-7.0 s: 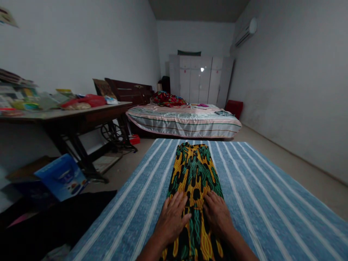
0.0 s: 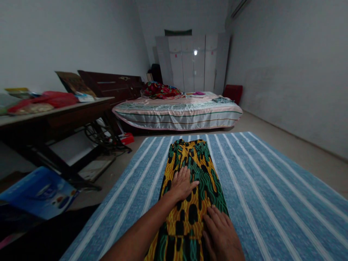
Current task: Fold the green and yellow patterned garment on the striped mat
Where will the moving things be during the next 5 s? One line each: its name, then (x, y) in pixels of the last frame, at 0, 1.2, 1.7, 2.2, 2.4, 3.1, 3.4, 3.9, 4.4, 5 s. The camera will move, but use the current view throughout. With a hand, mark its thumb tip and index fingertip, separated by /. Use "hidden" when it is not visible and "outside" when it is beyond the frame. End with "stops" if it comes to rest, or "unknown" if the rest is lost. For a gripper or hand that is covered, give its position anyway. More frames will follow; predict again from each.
green and yellow patterned garment: (190, 194) (190, 194) (191, 176) (192, 176) (192, 176) (193, 178) (193, 178) (192, 179) stops
left hand: (198, 181)/(189, 170) (188, 181)/(188, 169) (188, 178)/(188, 169) (190, 164)/(186, 168) (187, 166)/(183, 167) (180, 163)/(179, 160) (180, 162)/(179, 160) (179, 161)/(181, 159) stops
right hand: (208, 229)/(203, 217) (196, 172)/(195, 173) (201, 168)/(200, 172) (188, 173)/(186, 176) (187, 174)/(184, 178) (179, 183)/(179, 176) (174, 189)/(176, 183) (185, 177)/(185, 171) (187, 176)/(188, 173) (183, 180)/(187, 170)

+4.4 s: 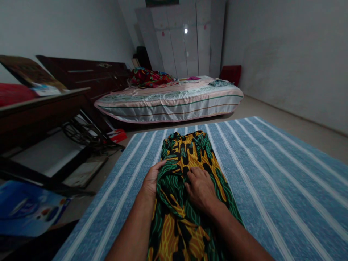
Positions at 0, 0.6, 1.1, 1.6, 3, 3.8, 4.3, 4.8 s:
right hand: (186, 183)/(186, 177) (181, 188)/(184, 173) (181, 188)/(184, 172) (180, 189)/(182, 174) (180, 189)/(182, 174) (198, 154)/(199, 159) (198, 155)/(198, 157) (190, 154)/(191, 154)

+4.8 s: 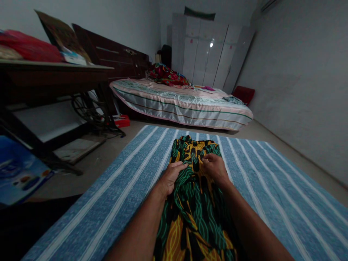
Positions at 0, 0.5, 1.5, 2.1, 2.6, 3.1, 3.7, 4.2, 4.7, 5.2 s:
green and yellow patterned garment: (197, 194) (197, 195) (201, 198) (201, 198) (200, 197) (200, 201) (197, 213) (198, 214) (199, 216) (200, 223)
left hand: (188, 167)/(187, 164) (189, 166)/(187, 164) (190, 166)/(187, 166) (195, 167)/(193, 172) (206, 169)/(209, 170) (204, 169)/(200, 161) (205, 169)/(200, 160) (206, 168)/(201, 160) (201, 180)/(199, 177) outside

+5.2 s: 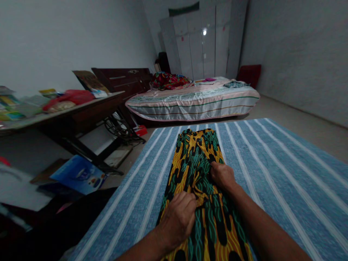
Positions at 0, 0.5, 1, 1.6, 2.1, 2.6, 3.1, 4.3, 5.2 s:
left hand: (191, 209)/(199, 208) (183, 210)/(191, 209) (188, 225)/(192, 223) (197, 198)/(194, 181) (200, 202)/(193, 180) unknown
right hand: (214, 168)/(213, 170) (213, 169)/(211, 169) (220, 167)/(219, 169) (205, 173)/(208, 163) (206, 174)/(210, 162) (209, 171)/(212, 162) (205, 203)/(207, 188) (201, 220)/(202, 201) (202, 220)/(202, 201)

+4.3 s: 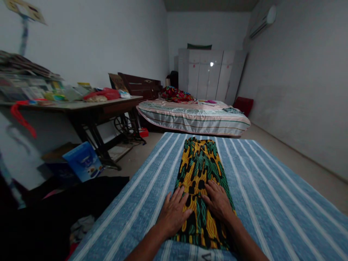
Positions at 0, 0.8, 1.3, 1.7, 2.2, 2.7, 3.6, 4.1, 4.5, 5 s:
green and yellow patterned garment: (201, 185) (201, 185) (201, 185) (201, 185) (203, 172) (206, 174) (202, 173) (200, 178) stops
left hand: (190, 211)/(189, 195) (193, 176)/(192, 173) (193, 153)/(190, 150) (194, 153)/(191, 150) (194, 154)/(191, 151) (194, 154)/(192, 150) (194, 153)/(190, 149) (201, 157)/(200, 158) (201, 162)/(202, 164) (197, 151)/(199, 158)

